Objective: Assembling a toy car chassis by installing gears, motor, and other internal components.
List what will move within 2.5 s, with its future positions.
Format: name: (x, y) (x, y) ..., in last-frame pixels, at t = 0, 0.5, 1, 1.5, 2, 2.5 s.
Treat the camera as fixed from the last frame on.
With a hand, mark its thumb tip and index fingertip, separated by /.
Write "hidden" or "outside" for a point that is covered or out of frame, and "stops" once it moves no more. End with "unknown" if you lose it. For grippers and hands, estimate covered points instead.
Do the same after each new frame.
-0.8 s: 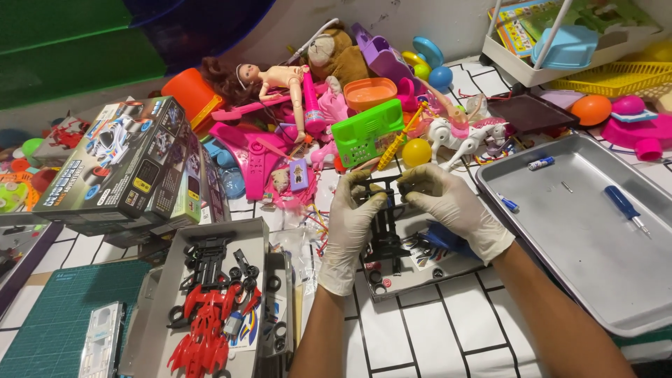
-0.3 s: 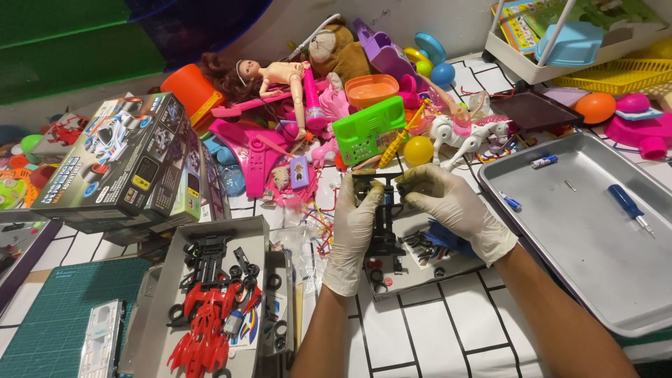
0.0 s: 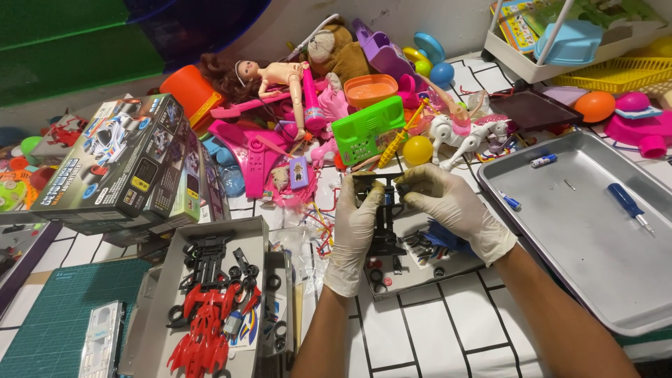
black toy car chassis: (383, 219) (385, 217) (391, 214) (393, 214) (396, 212) (407, 207)
left hand: (386, 181)/(373, 167) (369, 177)/(373, 160) (367, 189)/(368, 174) (367, 191)/(371, 177) (374, 182)/(377, 164) (395, 191)/(389, 163)
right hand: (403, 197)/(401, 179) (403, 195)/(402, 175) (407, 190)/(407, 168) (406, 188)/(407, 167) (407, 185)/(407, 165) (412, 175)/(415, 154)

